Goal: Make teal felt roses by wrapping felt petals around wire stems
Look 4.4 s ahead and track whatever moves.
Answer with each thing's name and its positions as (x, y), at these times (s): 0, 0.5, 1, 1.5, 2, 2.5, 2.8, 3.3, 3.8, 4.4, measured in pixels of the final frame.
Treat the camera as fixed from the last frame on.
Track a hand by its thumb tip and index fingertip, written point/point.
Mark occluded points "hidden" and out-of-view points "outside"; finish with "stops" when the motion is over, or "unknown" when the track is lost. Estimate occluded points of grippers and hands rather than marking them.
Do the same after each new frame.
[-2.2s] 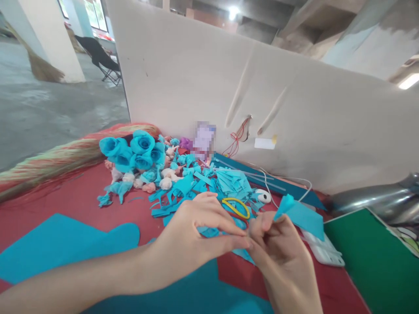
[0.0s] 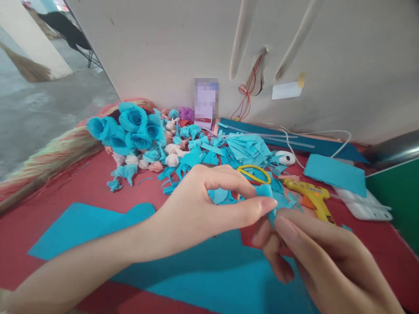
teal felt rosebud on wire stem: (268, 201) (269, 203) (270, 201) (275, 195) (274, 195) (272, 195) (270, 194) (274, 194) (278, 206) (289, 232)
left hand: (270, 203)/(251, 226) (268, 201)/(255, 222) (273, 207)/(264, 217) (267, 209)/(270, 214) (268, 209)/(273, 212) (263, 208)/(268, 212) (258, 205)/(264, 212) (261, 207)/(267, 216) (274, 207)/(276, 204) (277, 222)/(292, 220)
right hand: (274, 217)/(263, 264) (287, 228)/(268, 253) (273, 224)/(281, 268) (275, 224)/(273, 243) (274, 225)/(271, 229) (276, 218)/(271, 222) (273, 217)/(269, 243) (274, 217)/(263, 232) (268, 209)/(255, 207) (263, 224)/(259, 207)

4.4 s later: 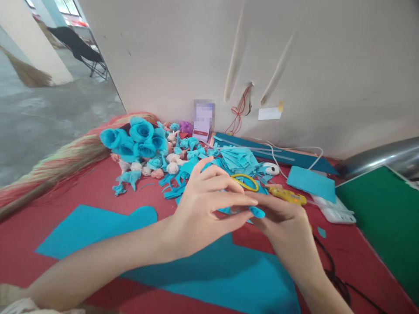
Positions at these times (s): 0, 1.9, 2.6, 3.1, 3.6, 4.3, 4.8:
teal felt rosebud on wire stem: (257, 212) (274, 198) (273, 198) (267, 199) (268, 201) (293, 248) (289, 233)
teal felt petal: hidden (171, 225) (171, 225) (171, 225) (166, 231) (268, 217) (272, 216)
right hand: (244, 211)/(240, 197) (262, 209)/(262, 210) (261, 210)/(260, 208) (260, 210)/(259, 212) (257, 212)/(255, 213) (255, 240)/(256, 249) (270, 225)/(264, 233)

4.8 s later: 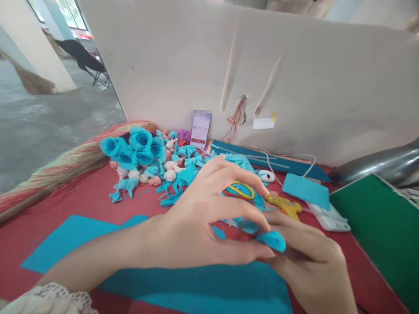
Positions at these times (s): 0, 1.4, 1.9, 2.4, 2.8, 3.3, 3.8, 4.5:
teal felt rosebud on wire stem: (272, 241) (273, 222) (266, 219) (263, 219) (259, 216) (260, 217) (270, 212) (270, 221)
teal felt petal: (247, 225) (257, 201) (252, 215) (253, 217) (253, 217) (255, 218) (263, 213) (272, 220)
left hand: (266, 246)/(264, 234) (252, 208)/(257, 225) (250, 222)/(266, 226) (259, 232)/(260, 234) (255, 229)/(243, 241) (255, 225)/(244, 240) (247, 206)/(260, 227) (263, 239)/(271, 240)
right hand: (256, 233)/(249, 241) (250, 225)/(248, 234) (248, 223)/(252, 244) (249, 232)/(258, 252) (244, 240)/(249, 248) (248, 232)/(252, 252) (253, 231)/(259, 250) (258, 243)/(260, 252)

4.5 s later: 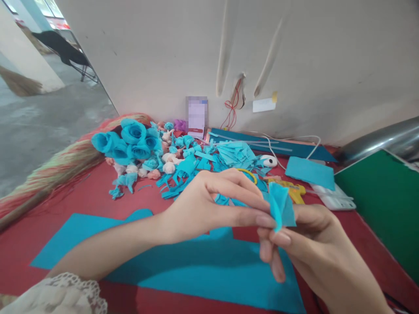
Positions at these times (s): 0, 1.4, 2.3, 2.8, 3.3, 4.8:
teal felt rosebud on wire stem: (278, 206) (278, 204) (279, 211) (281, 223) (276, 234) (275, 234)
teal felt petal: (282, 206) (281, 205) (278, 211) (278, 221) (273, 235) (274, 235)
left hand: (270, 226)/(280, 227) (274, 227)/(276, 222) (283, 236)/(297, 199) (275, 243)/(274, 238) (272, 251)/(272, 246) (275, 253)/(269, 250)
right hand: (265, 232)/(267, 240) (272, 226)/(277, 245) (282, 233)/(294, 263) (274, 242)/(295, 268) (271, 254)/(298, 270) (269, 268)/(292, 281)

